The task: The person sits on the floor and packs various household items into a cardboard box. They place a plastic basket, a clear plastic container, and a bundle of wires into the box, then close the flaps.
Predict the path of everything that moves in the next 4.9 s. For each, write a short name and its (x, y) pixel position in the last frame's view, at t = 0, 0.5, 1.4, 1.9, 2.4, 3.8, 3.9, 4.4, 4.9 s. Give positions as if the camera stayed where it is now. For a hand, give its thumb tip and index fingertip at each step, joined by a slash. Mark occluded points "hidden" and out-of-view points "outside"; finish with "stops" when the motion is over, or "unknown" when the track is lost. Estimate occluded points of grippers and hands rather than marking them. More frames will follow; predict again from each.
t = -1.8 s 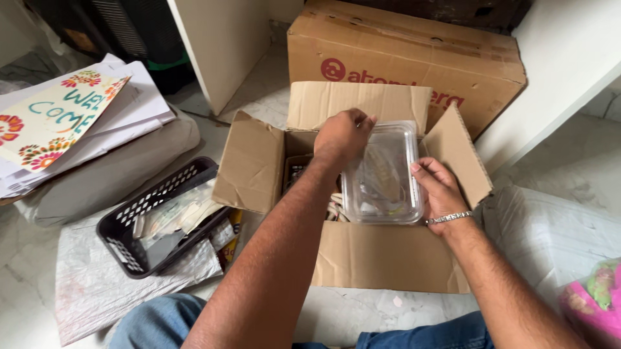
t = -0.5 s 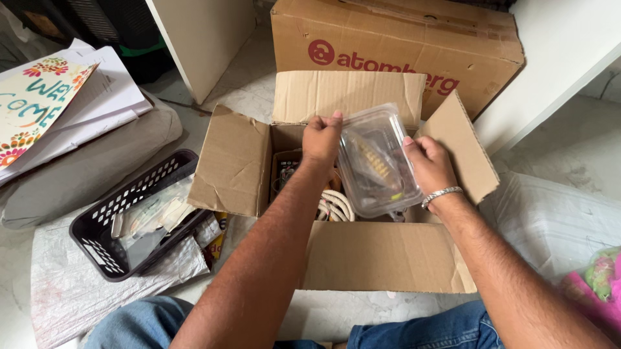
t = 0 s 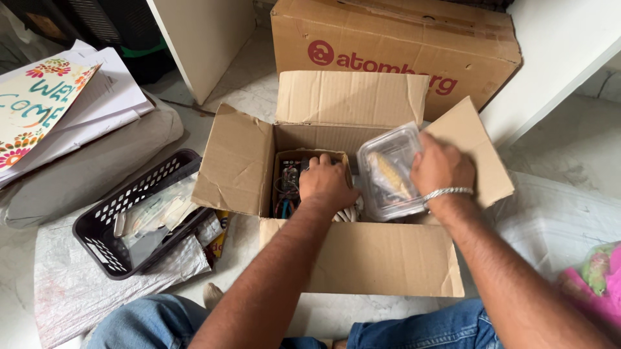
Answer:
clear plastic container: (393, 173) (378, 192) (363, 174) (363, 185) stops
small yellow-brown carton of tools: (309, 182) (312, 186) (313, 183) (324, 185) (347, 170) (358, 160) (354, 162) (324, 179) (313, 194)
coiled thick white cable: (345, 211) (345, 211) (345, 211) (332, 203) (361, 181) (374, 180) (370, 182) (336, 199) (335, 216)
pink and grey wire bundle: hidden hidden hidden hidden (332, 158) (353, 154) (352, 156) (315, 172) (316, 180)
left hand: (361, 194)/(338, 172) (309, 175)/(295, 159) (311, 173)/(306, 170) (306, 166)/(295, 144) (301, 145)/(310, 152) (303, 153)/(305, 154) (302, 153)/(304, 155) (296, 159)/(299, 141) (318, 184)/(308, 183)
right hand: (419, 155)/(424, 143) (406, 190)/(406, 189) (350, 193)/(353, 198) (363, 180)/(364, 181) (393, 160)/(388, 162) (398, 157)/(384, 167) (391, 165)/(379, 167) (363, 186)/(358, 177) (348, 188)/(352, 181)

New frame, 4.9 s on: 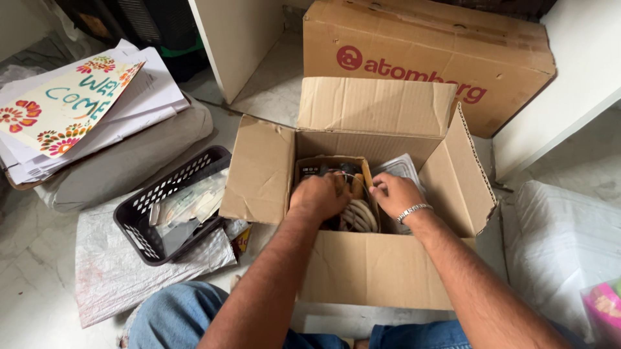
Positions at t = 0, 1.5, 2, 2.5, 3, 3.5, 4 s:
coiled thick white cable: (356, 215) (345, 207) (342, 209) (342, 209) (341, 212) (346, 214) (346, 214)
pink and grey wire bundle: (340, 178) (334, 160) (340, 163) (344, 164) (345, 168) (344, 163) (360, 162)
left hand: (342, 182)/(331, 180) (311, 138)/(301, 116) (314, 141)/(297, 113) (320, 149)/(319, 121) (345, 159)/(329, 144) (342, 168)/(338, 132) (345, 175)/(353, 145)
right hand: (371, 188)/(375, 181) (361, 201)/(358, 187) (357, 223)/(356, 201) (354, 213)/(348, 174) (352, 217)/(361, 205) (366, 174)/(382, 139) (371, 173)/(367, 149)

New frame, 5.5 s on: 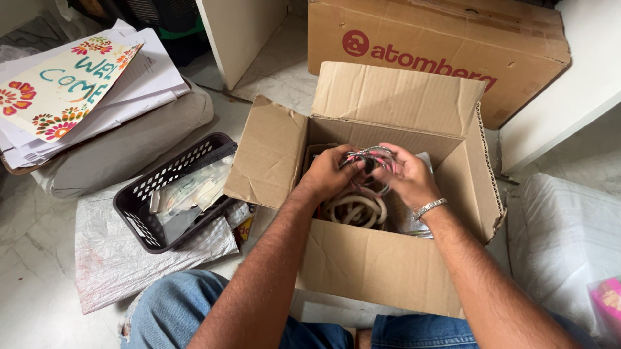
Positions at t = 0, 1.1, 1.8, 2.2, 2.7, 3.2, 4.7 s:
pink and grey wire bundle: (369, 165) (372, 170) (369, 163) (359, 162) (359, 161) (350, 165) (367, 153)
left hand: (363, 166)/(363, 156) (366, 181)/(366, 170) (363, 177)/(362, 166) (353, 178)/(356, 162) (355, 170)/(357, 158) (343, 164)/(338, 150) (357, 159)/(352, 149)
right hand: (381, 166)/(379, 147) (383, 172)/(388, 158) (381, 166)/(397, 152) (366, 177)/(362, 161) (365, 176)/(363, 169) (405, 159)/(406, 155) (393, 160)/(391, 159)

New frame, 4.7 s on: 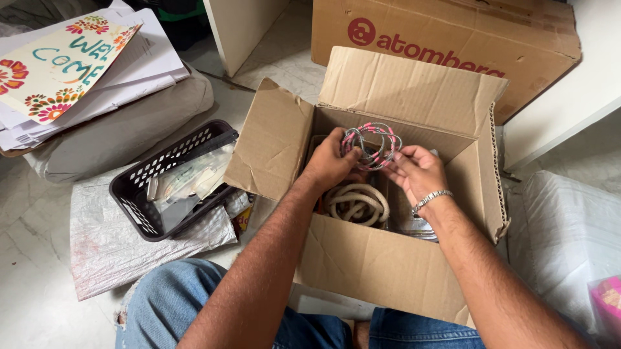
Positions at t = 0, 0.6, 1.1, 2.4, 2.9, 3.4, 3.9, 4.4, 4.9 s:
pink and grey wire bundle: (372, 145) (373, 153) (368, 146) (376, 154) (381, 152) (383, 157) (385, 155) (381, 152) (384, 158)
left hand: (362, 152)/(357, 141) (364, 165)/(359, 150) (362, 154)/(361, 143) (363, 163)/(355, 150) (367, 162)/(369, 146) (373, 162)/(370, 151) (373, 171)/(366, 145) (367, 164)/(358, 140) (365, 158)/(362, 143)
right hand: (398, 154)/(397, 153) (385, 160)/(382, 152) (393, 160)/(393, 156) (390, 157)/(391, 151) (392, 158)/(394, 144) (392, 158)/(396, 145) (394, 155)/(402, 141) (398, 152)/(401, 146) (388, 168)/(394, 150)

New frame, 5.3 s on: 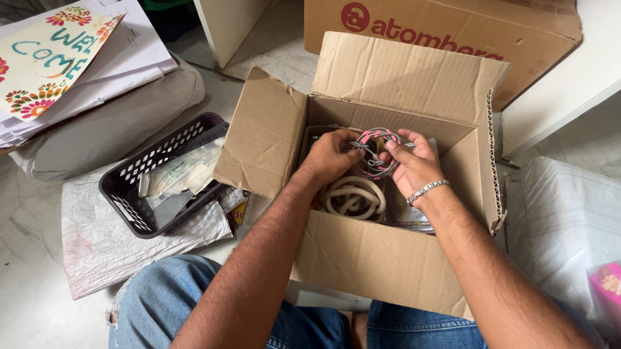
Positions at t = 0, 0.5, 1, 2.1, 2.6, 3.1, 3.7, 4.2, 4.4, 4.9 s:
clear plastic container: (412, 188) (412, 188) (412, 188) (412, 188) (415, 182) (422, 180) (422, 178) (430, 163) (430, 162) (419, 173)
pink and grey wire bundle: (378, 151) (365, 148) (351, 155) (355, 162) (338, 160) stops
open plain cardboard box: (388, 170) (388, 170) (388, 170) (388, 170) (390, 164) (374, 163) stops
left hand: (362, 154)/(358, 138) (351, 138)/(351, 127) (335, 145)/(330, 140) (336, 141)/(334, 120) (328, 155)/(322, 134) (399, 179)/(396, 149) (394, 176)/(387, 162) (394, 145)/(373, 129) (396, 135)/(368, 128) (393, 138)/(374, 128)
right hand: (391, 142)/(399, 129) (390, 138)/(383, 140) (371, 158)/(377, 150) (383, 156)/(393, 153) (426, 184)/(426, 164) (448, 183)/(465, 133) (441, 187)/(455, 173) (450, 154)/(454, 150) (452, 152)/(456, 149) (441, 173)/(444, 161)

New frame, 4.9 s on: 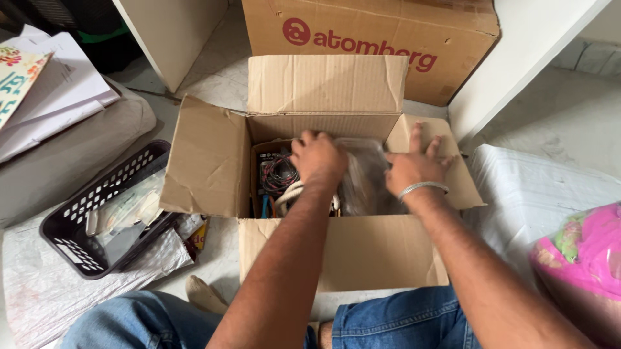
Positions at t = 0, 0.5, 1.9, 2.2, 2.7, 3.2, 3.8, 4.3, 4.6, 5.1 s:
clear plastic container: (364, 176) (361, 181) (357, 184) (360, 184) (358, 184) (353, 185) stops
dark perforated plastic basket: (113, 209) (113, 209) (113, 209) (113, 209) (113, 209) (113, 209) (113, 209) (117, 213) (132, 205) (112, 199)
left hand: (340, 146)/(323, 139) (344, 152)/(340, 135) (328, 175)/(334, 146) (343, 177)/(336, 140) (347, 202)/(338, 144) (331, 155)/(323, 127) (114, 147)/(107, 136) (69, 223)/(34, 215) (86, 247)/(80, 251) (62, 242)/(57, 245)
right hand: (389, 173)/(391, 162) (385, 184)/(387, 162) (379, 194)/(388, 173) (377, 197)/(389, 174) (384, 189)/(391, 175) (340, 175)/(348, 162) (162, 169)/(171, 165) (127, 223)/(126, 215) (168, 233)/(161, 231) (130, 220)/(142, 214)

